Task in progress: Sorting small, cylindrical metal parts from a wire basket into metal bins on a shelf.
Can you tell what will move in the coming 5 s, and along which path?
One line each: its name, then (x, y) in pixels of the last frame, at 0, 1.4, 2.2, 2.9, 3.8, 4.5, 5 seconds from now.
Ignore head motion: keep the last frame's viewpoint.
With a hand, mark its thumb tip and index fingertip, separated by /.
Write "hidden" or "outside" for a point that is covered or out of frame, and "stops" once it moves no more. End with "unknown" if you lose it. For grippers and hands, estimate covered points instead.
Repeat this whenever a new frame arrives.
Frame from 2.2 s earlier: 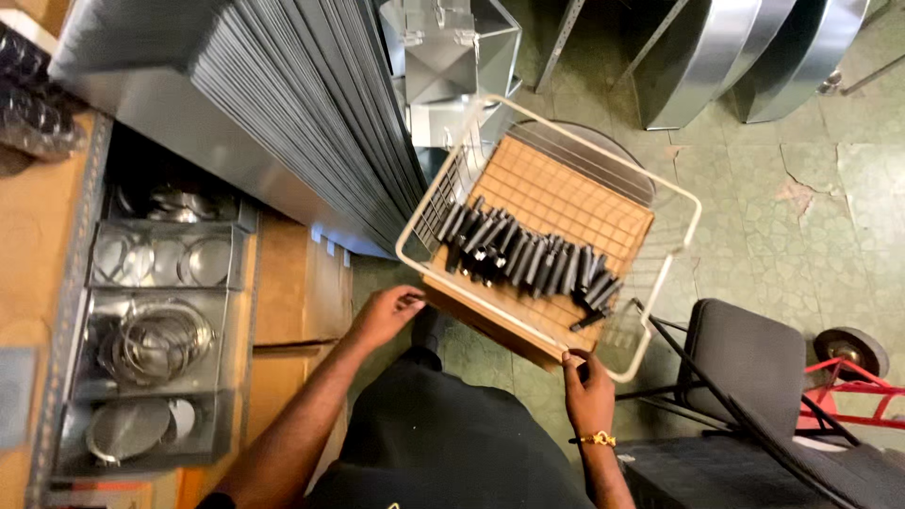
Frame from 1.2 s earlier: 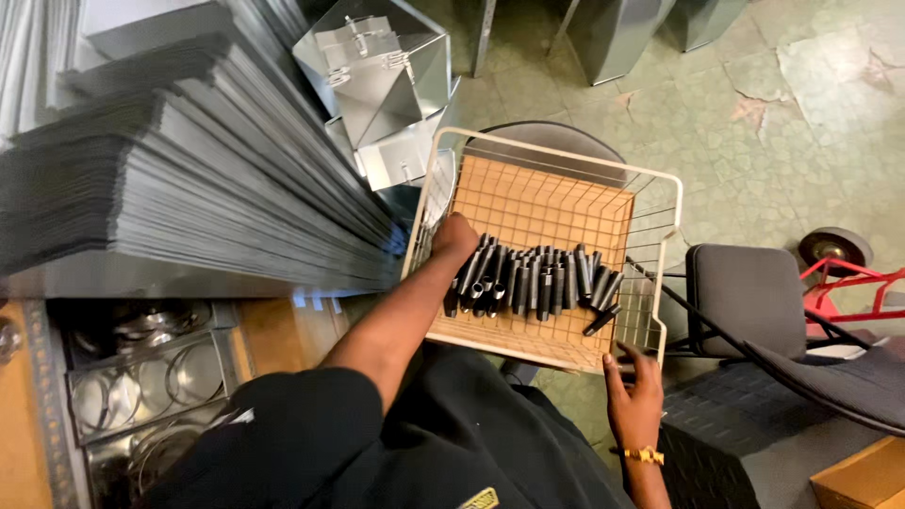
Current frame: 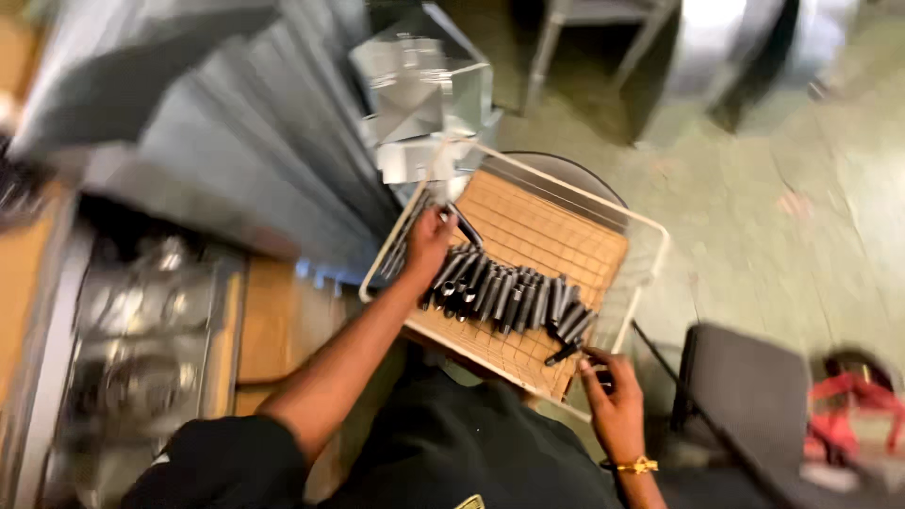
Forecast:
short dark metal pipe: (464, 226) outside hidden hidden hidden hidden hidden
left hand: (452, 215)/(450, 216) outside outside outside (449, 345)/(449, 334) (483, 346)/(468, 321) (488, 341)/(471, 318)
right hand: (583, 364)/(584, 355) (258, 363)/(253, 346) (270, 354)/(273, 334) (272, 392)/(271, 387) (533, 367)/(542, 357) (537, 352)/(537, 293) (518, 373)/(554, 300)

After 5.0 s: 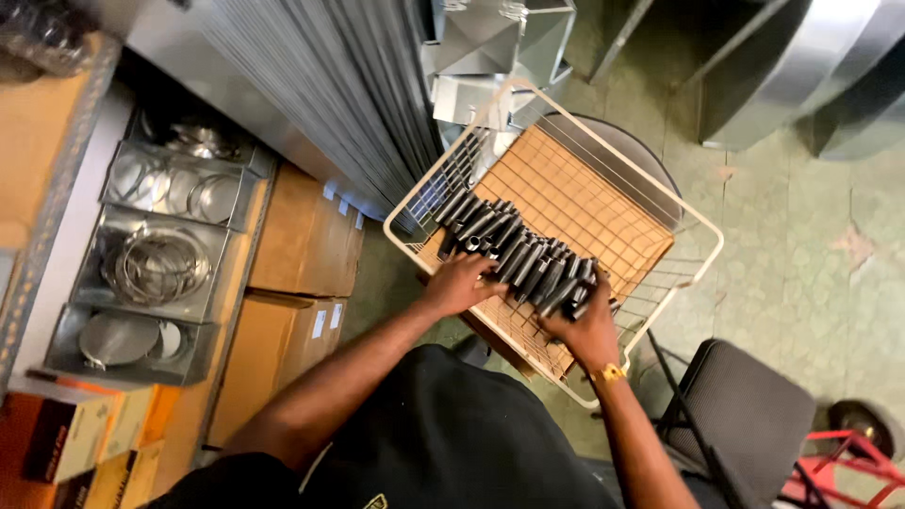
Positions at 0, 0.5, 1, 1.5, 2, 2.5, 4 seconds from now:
short dark metal pipe: (581, 301) (375, 319) outside outside hidden hidden outside
left hand: (507, 292)/(495, 265) (395, 302)/(414, 297) outside outside outside outside outside
right hand: (531, 329)/(587, 265) (401, 355)/(434, 256) (249, 359)/(212, 256) (270, 315)/(251, 227) (347, 298)/(329, 265) (345, 318)/(365, 240) (319, 299)/(305, 227)

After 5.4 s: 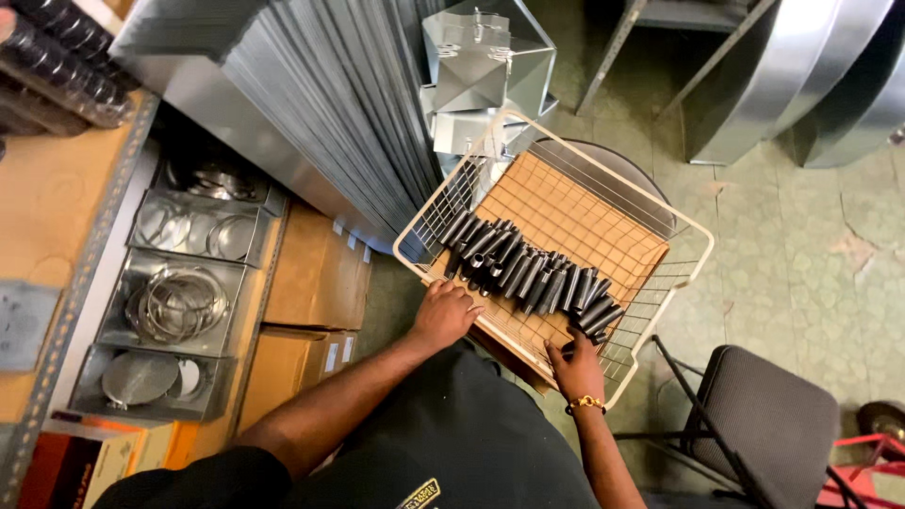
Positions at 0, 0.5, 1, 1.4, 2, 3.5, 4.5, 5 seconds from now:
short dark metal pipe: hidden hidden hidden hidden (515, 199) outside outside outside
left hand: (482, 307)/(469, 303) (483, 292)/(479, 289) (507, 230)/(501, 226) (503, 232)/(494, 230) (517, 179)/(511, 180) outside outside (259, 337)/(261, 326)
right hand: (543, 341)/(567, 329) (546, 341)/(562, 344) (559, 343)/(569, 354) (570, 344)/(575, 361) (570, 338)/(576, 353) (310, 303)/(301, 282) (314, 292)/(310, 278) (392, 296)/(392, 279)

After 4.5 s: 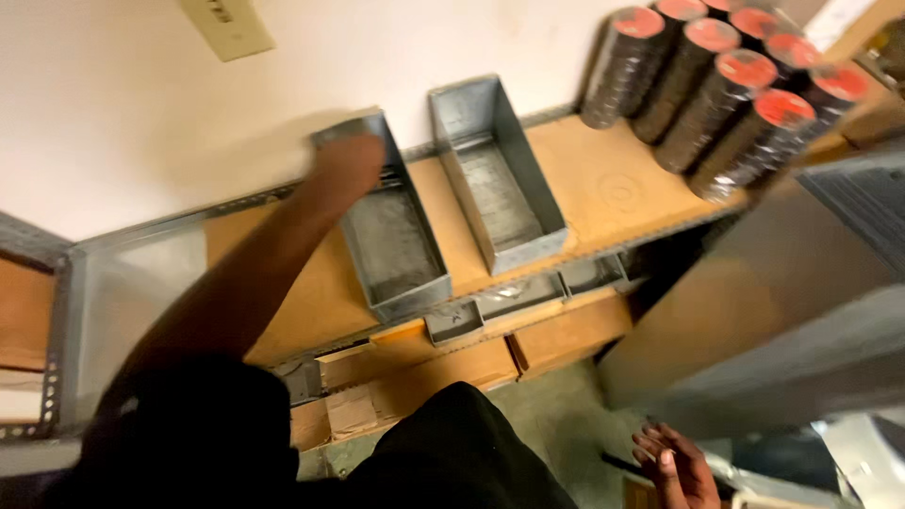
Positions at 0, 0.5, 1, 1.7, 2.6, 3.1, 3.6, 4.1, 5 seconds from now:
short dark metal pipe: hidden hidden hidden hidden outside outside (587, 313) (477, 140) (469, 162)
left hand: (365, 180)/(361, 184) outside outside outside outside outside/(735, 495) (591, 324)/(599, 287) (484, 144)/(476, 134) (542, 208)/(532, 201)
right hand: (667, 459)/(665, 433) outside outside outside outside outside/(684, 504) (656, 459)/(658, 419) (667, 454)/(666, 430) outside

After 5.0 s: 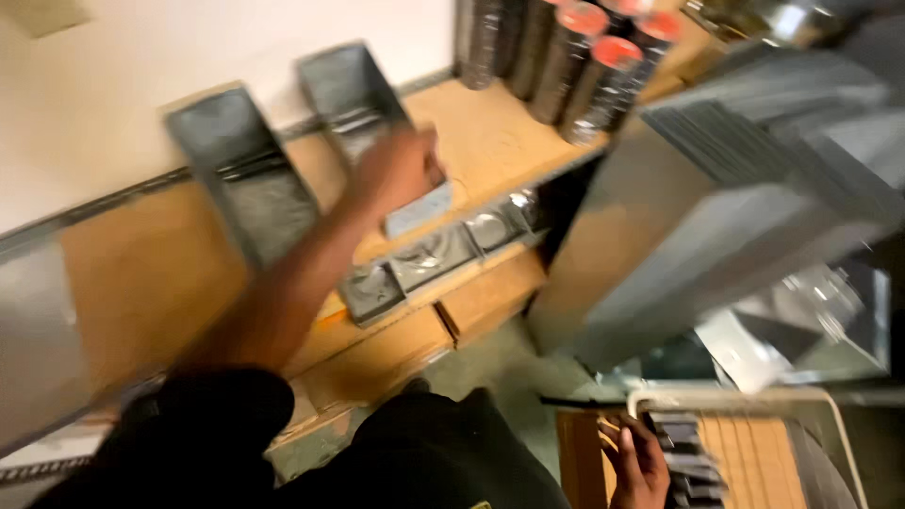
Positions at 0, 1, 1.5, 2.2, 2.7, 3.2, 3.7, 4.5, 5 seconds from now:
short dark metal pipe: hidden hidden hidden (705, 475) (642, 461) (417, 180) (365, 127) (338, 137) (338, 137)
left hand: (436, 170)/(425, 165) (664, 447)/(668, 441) (648, 431)/(651, 443) (703, 469)/(706, 458) (641, 486)/(636, 462) (431, 193)/(429, 173) (351, 126)/(344, 136) (396, 167)/(387, 167) (535, 345)/(540, 334)
right hand: (626, 433)/(624, 417) outside outside (669, 472)/(678, 494) (617, 478)/(609, 462) (621, 428)/(625, 396) (598, 372)/(602, 354) (593, 393)/(591, 386) (638, 446)/(679, 447)

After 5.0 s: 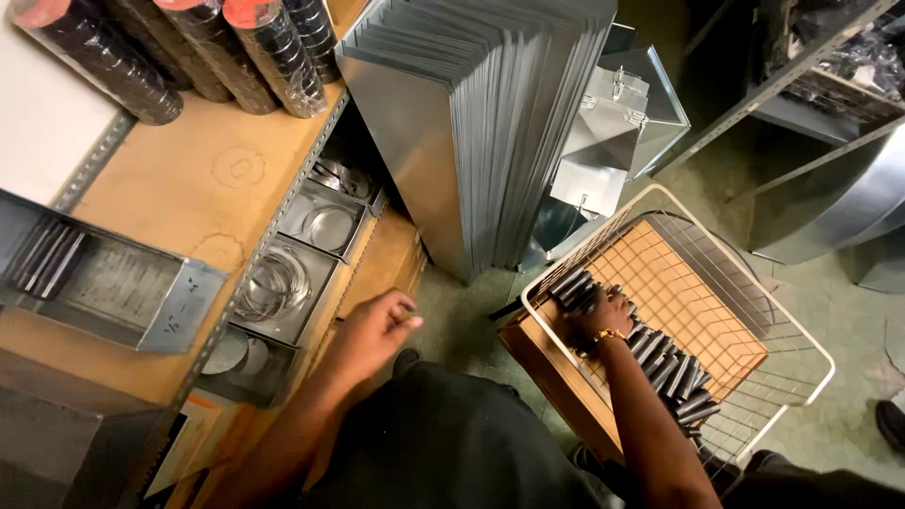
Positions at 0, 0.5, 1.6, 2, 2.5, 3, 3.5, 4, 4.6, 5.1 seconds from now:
short dark metal pipe: hidden (591, 302) (428, 338) (4, 259) (122, 236) hidden hidden hidden hidden hidden
left hand: (414, 323)/(414, 308) (493, 343)/(488, 332) (423, 356)/(430, 319) (35, 273)/(7, 264) (108, 248)/(112, 257) (90, 262)/(76, 266) (560, 371)/(551, 364) (606, 383)/(592, 373) (596, 375)/(588, 366) (620, 409)/(627, 388)
right hand: (569, 314)/(597, 290) (560, 323)/(604, 285) (521, 371)/(541, 294) (475, 324)/(487, 265) (469, 313)/(481, 274) (492, 331)/(504, 301) (591, 388)/(604, 368) (671, 440)/(677, 434) (657, 420)/(653, 421) (643, 436)/(658, 417)

